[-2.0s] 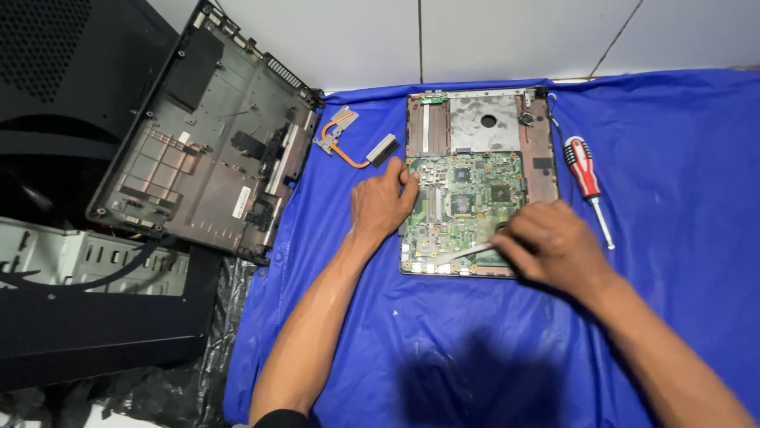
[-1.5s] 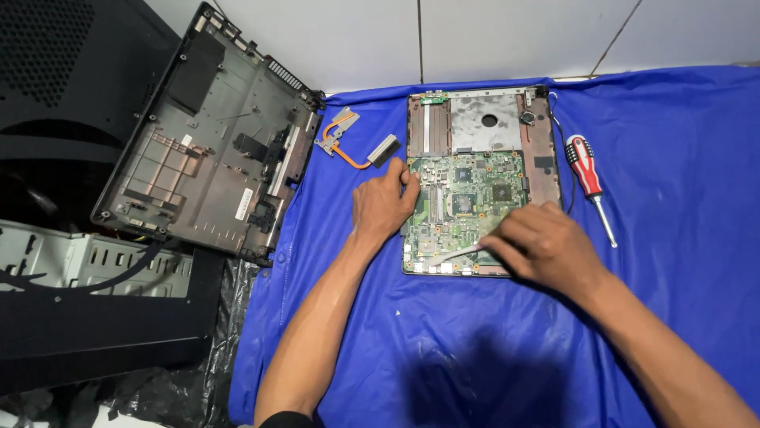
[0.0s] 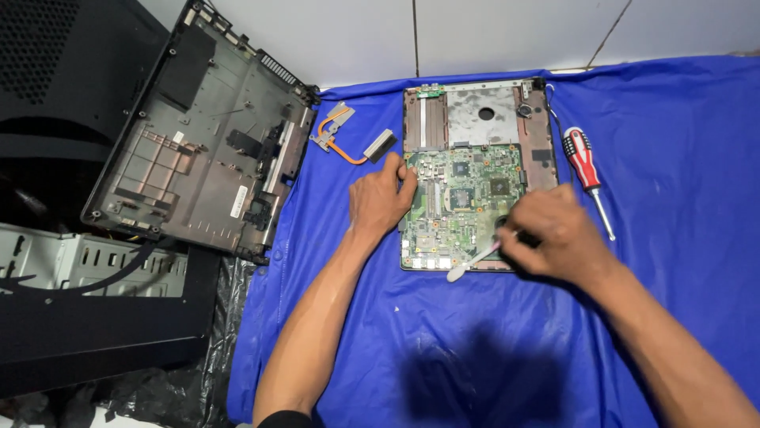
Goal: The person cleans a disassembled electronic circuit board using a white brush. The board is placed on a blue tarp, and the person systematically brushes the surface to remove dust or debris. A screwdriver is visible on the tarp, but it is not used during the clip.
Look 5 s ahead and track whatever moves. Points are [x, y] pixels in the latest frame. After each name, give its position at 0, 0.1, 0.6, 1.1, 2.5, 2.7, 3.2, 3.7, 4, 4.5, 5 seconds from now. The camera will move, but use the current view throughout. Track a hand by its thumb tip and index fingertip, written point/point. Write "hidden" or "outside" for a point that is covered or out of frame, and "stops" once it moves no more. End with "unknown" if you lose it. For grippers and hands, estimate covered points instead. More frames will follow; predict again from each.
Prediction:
white and pink toothbrush: [481, 256] [481, 252] [490, 245] [485, 245] [499, 217] [507, 207] [483, 217] [488, 209] [504, 213] [511, 216] [514, 220]
right hand: [497, 231]/[514, 236] [498, 226]/[513, 232] [517, 216]/[536, 226] [514, 214]/[532, 226] [529, 203]/[546, 208] [538, 196]/[554, 196] [512, 214]/[529, 212] [517, 210]/[529, 205] [540, 201]/[559, 213] [549, 192]/[572, 208] [550, 197]/[574, 211]

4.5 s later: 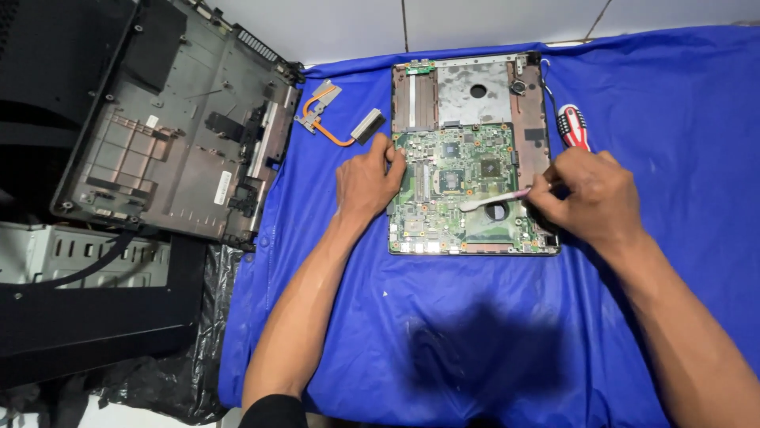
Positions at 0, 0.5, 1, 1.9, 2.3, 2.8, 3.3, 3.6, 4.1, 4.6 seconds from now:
white and pink toothbrush: [500, 199] [502, 203] [552, 212] [567, 215] [553, 209] [555, 176] [541, 168] [535, 160] [512, 162] [521, 148]
right hand: [539, 173]/[561, 189] [540, 179]/[563, 193] [587, 183]/[605, 190] [597, 187]/[612, 191] [569, 177]/[597, 188] [568, 156]/[609, 166] [568, 143]/[600, 159] [572, 135]/[596, 154] [535, 163]/[571, 173] [537, 165]/[548, 154]

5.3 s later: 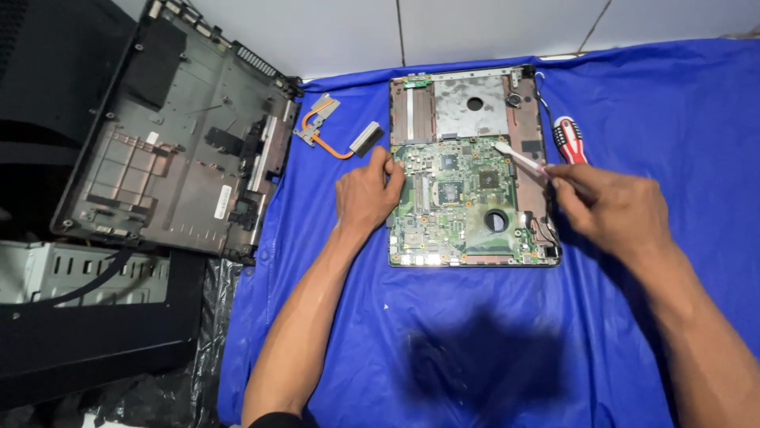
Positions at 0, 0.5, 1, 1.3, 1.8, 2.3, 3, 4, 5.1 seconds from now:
white and pink toothbrush: [527, 163] [513, 172] [512, 178] [507, 173] [494, 168] [473, 182] [460, 148] [510, 153] [502, 178]
right hand: [564, 182]/[554, 168] [525, 208]/[520, 185] [518, 228]/[515, 194] [513, 225]/[509, 188] [502, 218]/[501, 177] [486, 232]/[479, 191] [498, 154]/[476, 143] [557, 167]/[537, 147] [527, 175]/[536, 177]

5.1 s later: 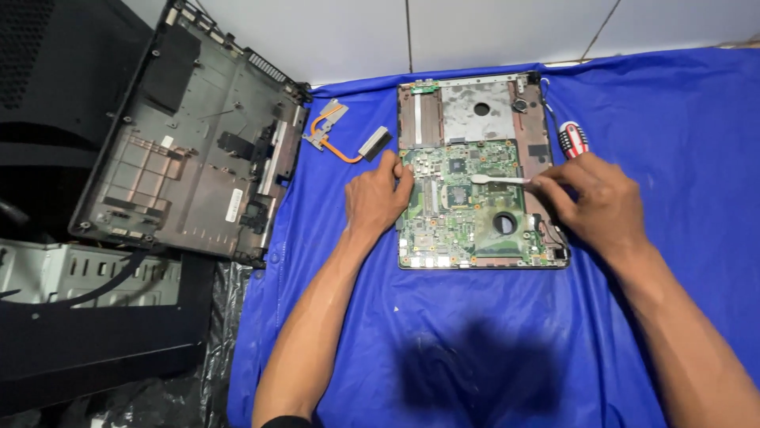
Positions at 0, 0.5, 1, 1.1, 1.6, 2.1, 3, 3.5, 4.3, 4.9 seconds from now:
white and pink toothbrush: [511, 181] [524, 159] [504, 185] [518, 175] [527, 176] [513, 196] [492, 220] [505, 212] [489, 221] [498, 218]
right hand: [536, 178]/[545, 180] [555, 160]/[566, 161] [538, 181]/[551, 191] [550, 168]/[565, 177] [569, 163]/[584, 177] [557, 176]/[570, 194] [526, 194]/[545, 207] [539, 186]/[554, 199] [522, 198]/[538, 207] [530, 197]/[540, 205]

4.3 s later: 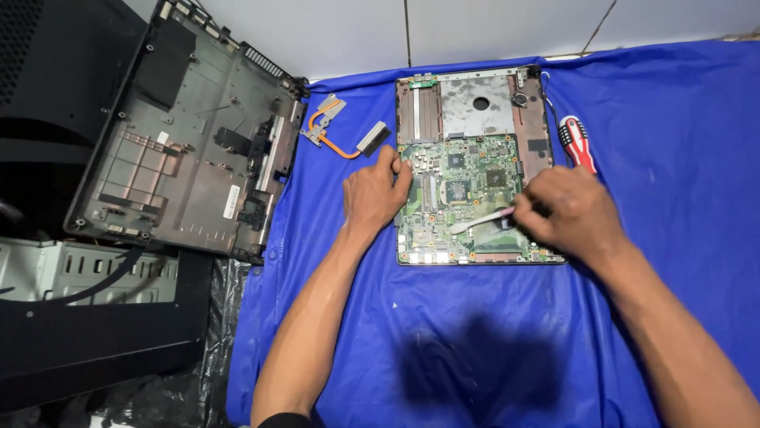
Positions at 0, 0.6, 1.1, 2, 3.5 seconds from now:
white and pink toothbrush: [487, 218] [495, 215] [495, 203] [499, 196] [489, 200]
right hand: [520, 195]/[536, 204] [527, 194]/[538, 202] [526, 194]/[542, 189] [536, 183]/[548, 187] [523, 188]/[538, 196]

